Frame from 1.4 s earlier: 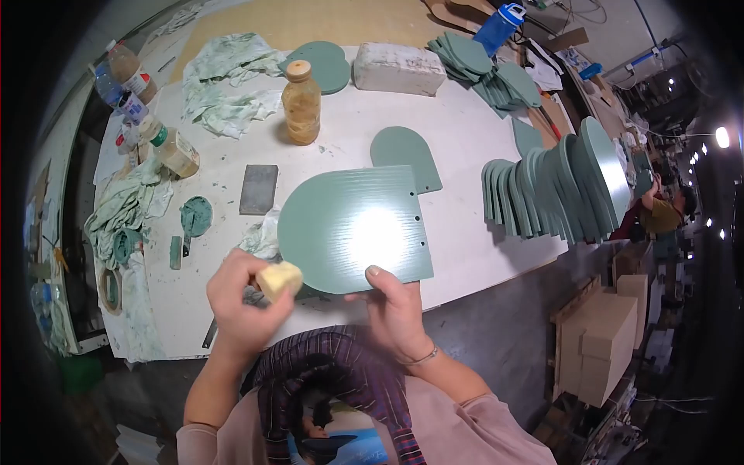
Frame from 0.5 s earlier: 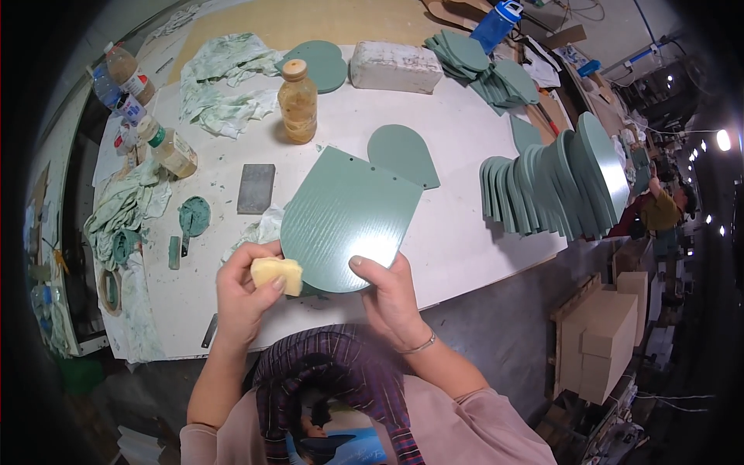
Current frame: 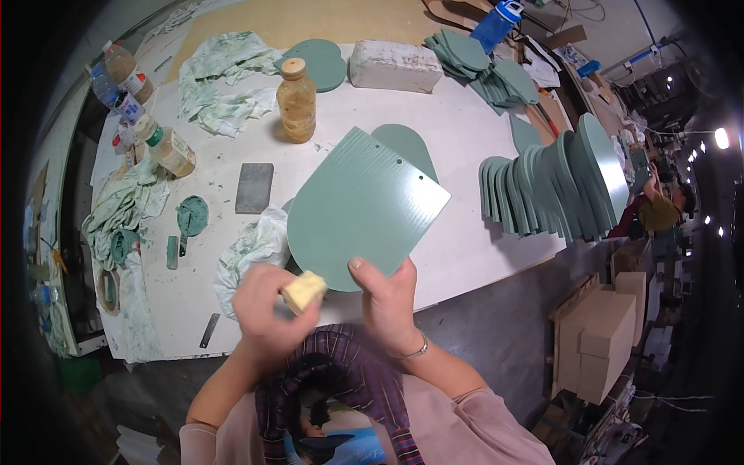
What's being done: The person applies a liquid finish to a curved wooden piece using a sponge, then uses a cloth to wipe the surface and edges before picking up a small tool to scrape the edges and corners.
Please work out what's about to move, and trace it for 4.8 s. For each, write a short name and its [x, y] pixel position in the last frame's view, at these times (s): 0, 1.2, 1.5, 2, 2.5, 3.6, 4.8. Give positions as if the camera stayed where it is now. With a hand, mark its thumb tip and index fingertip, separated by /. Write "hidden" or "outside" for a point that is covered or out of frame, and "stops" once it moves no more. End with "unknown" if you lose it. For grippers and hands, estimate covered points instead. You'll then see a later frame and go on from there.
green arched wooden board: [362, 210] [357, 226] [354, 231] [344, 245] [340, 260] [333, 266] [368, 243]
yellow sponge: [303, 291] [259, 259] [257, 258] [246, 269] [253, 285] [238, 256] [271, 284]
left hand: [312, 296]/[296, 283] [265, 268]/[247, 256] [261, 264]/[243, 252] [252, 275]/[232, 262] [256, 290]/[240, 274] [245, 266]/[227, 247] [277, 300]/[269, 265]
right hand: [354, 260]/[358, 238] [362, 271]/[359, 241] [364, 280]/[360, 251] [367, 293]/[356, 262] [373, 298]/[356, 268] [379, 299]/[358, 271] [406, 280]/[385, 249]

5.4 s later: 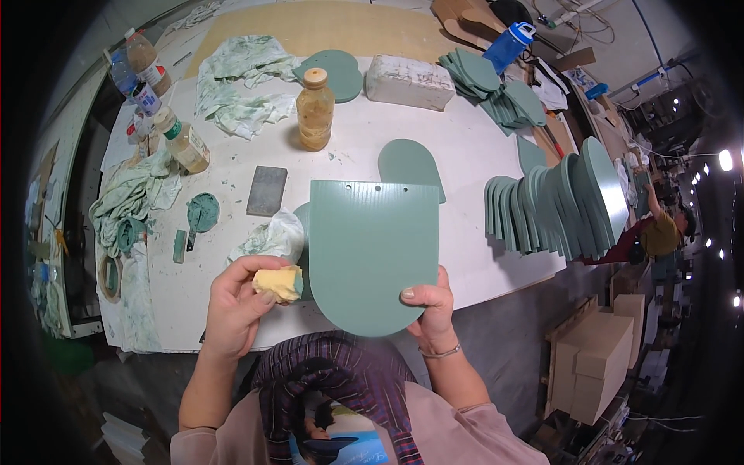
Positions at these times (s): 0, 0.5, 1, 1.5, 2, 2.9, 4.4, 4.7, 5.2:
green arched wooden board: [373, 256] [377, 259] [381, 255] [382, 246] [381, 246] [377, 254] [377, 252] [381, 249] [356, 232]
yellow sponge: [278, 285] [281, 288] [297, 304] [308, 315] [290, 292] [265, 270] [208, 224] [202, 212] [189, 221]
white green-stained cloth: [273, 241] [273, 241] [273, 241] [273, 241] [273, 241] [273, 241] [273, 241] [273, 241] [387, 290]
left hand: [271, 291]/[277, 260] [288, 307]/[279, 266] [306, 313]/[300, 284] [311, 321]/[311, 298] [283, 298]/[290, 276] [273, 288]/[262, 255] [216, 234]/[209, 216] [209, 234]/[195, 203] [345, 324]/[349, 302]
right hand: [409, 293]/[390, 259] [412, 297]/[392, 260] [419, 295]/[397, 255] [418, 286]/[398, 250] [417, 283]/[397, 249] [416, 282]/[397, 271] [408, 277]/[393, 259] [410, 268]/[400, 255] [384, 279]/[378, 257]

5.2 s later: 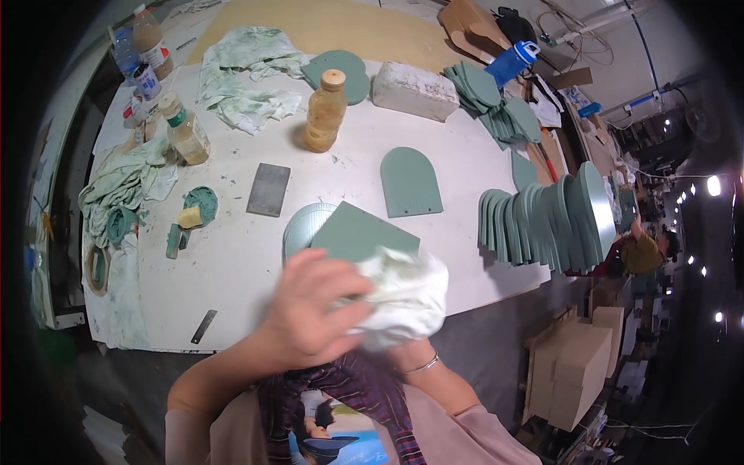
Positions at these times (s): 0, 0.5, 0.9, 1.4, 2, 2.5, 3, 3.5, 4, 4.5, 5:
green arched wooden board: [358, 238] [379, 259] [355, 288] [360, 281] [354, 294] [354, 296] [353, 290] [347, 288] [325, 273] [322, 247] [332, 259]
white green-stained cloth: [398, 298] [333, 264] [264, 238] [256, 273] stops
left hand: [351, 330]/[358, 309] [325, 297]/[340, 273] [255, 219]/[251, 212] [273, 259]/[269, 246] [296, 298]/[286, 292] [305, 314]/[299, 309] [301, 300]/[296, 295] [286, 287]/[308, 271] [265, 263]/[279, 240] [290, 282]/[296, 279] [289, 285]/[304, 296]
right hand: [386, 285]/[379, 263] [382, 291]/[372, 276] [390, 325]/[371, 292] [388, 325]/[374, 288] [387, 328]/[372, 294] [399, 323]/[376, 290] [397, 312]/[373, 285] [385, 310]/[360, 287] [354, 309]/[341, 280] [407, 249]/[382, 288] [361, 267]/[346, 267]

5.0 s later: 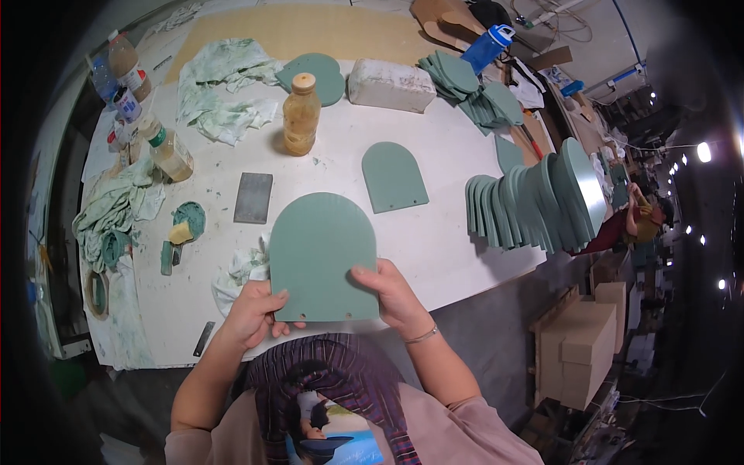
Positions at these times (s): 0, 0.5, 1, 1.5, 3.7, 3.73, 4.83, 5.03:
green arched wooden board: [324, 259] [344, 253] [345, 257] [348, 249] [350, 236] stops
yellow sponge: [179, 232] [179, 232] [181, 232] [178, 234] [326, 309] [319, 304] [284, 277] [255, 259]
left hand: [284, 288]/[299, 299] [201, 260]/[200, 254] [174, 245]/[170, 238] [176, 242]/[169, 230] [318, 328]/[322, 299] [310, 321]/[311, 292] [276, 289]/[270, 267] [252, 272]/[246, 248]
right hand: [353, 265]/[339, 267] [368, 271]/[354, 257] [370, 271]/[357, 256] [365, 266]/[358, 247] [354, 256]/[347, 246] [356, 256]/[349, 246] [358, 261]/[350, 248] [361, 263]/[352, 250]

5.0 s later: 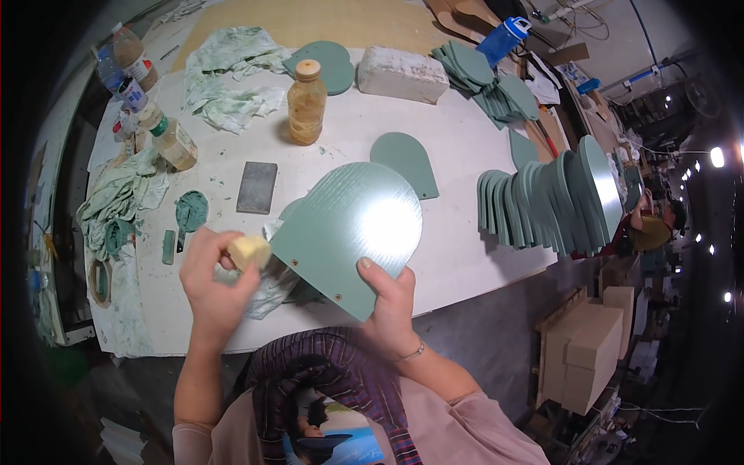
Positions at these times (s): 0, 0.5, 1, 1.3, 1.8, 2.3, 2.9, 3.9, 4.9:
green arched wooden board: [351, 235] [347, 245] [344, 260] [341, 268] [338, 275] [342, 279] [336, 222] [350, 226] [343, 237]
yellow sponge: [249, 252] [245, 261] [265, 299] [260, 273] [253, 266] [277, 249] [267, 226] [278, 264] [248, 254]
left hand: [248, 264]/[242, 240] [244, 278]/[239, 249] [260, 302]/[263, 275] [261, 287]/[261, 260] [250, 273]/[249, 246] [264, 252]/[284, 231] [262, 229]/[271, 211] [280, 278]/[271, 256] [249, 265]/[251, 237]
right hand: [362, 258]/[354, 244] [376, 264]/[361, 245] [377, 274]/[355, 258] [374, 280]/[351, 261] [371, 286]/[348, 263] [378, 274]/[357, 265] [321, 288]/[313, 278] [350, 266]/[336, 249] [363, 278]/[352, 244]

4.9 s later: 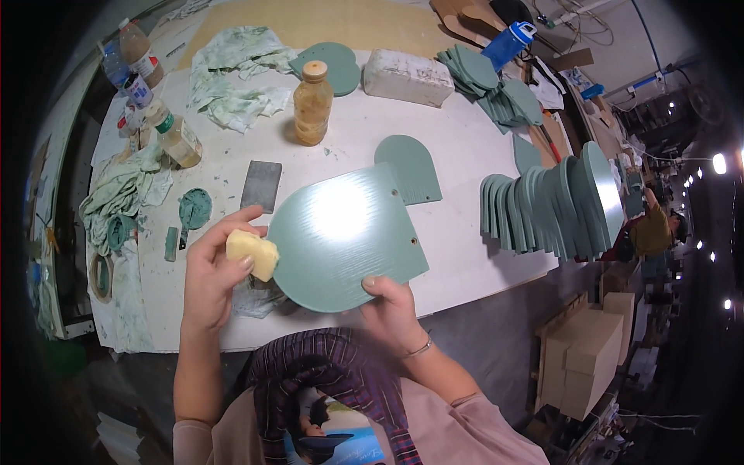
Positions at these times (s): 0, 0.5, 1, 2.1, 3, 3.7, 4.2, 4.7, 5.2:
green arched wooden board: [346, 238] [356, 236] [358, 240] [337, 270] [321, 288] [346, 264] [337, 287] [334, 288] [342, 282]
yellow sponge: [252, 253] [257, 259] [268, 274] [246, 248] [256, 199] [264, 294] [245, 210] [254, 221] [256, 266]
left hand: [253, 263]/[256, 237] [260, 274]/[258, 249] [271, 289]/[261, 261] [242, 267]/[236, 236] [248, 215]/[252, 180] [256, 300]/[260, 267] [238, 226]/[239, 192] [248, 235]/[251, 203] [253, 274]/[260, 241]
right hand: [365, 280]/[356, 246] [362, 262]/[369, 228] [366, 266]/[373, 229] [365, 293]/[348, 247] [352, 308]/[331, 253] [373, 290]/[355, 238] [370, 305]/[345, 249] [372, 304]/[342, 247] [374, 294]/[349, 243]

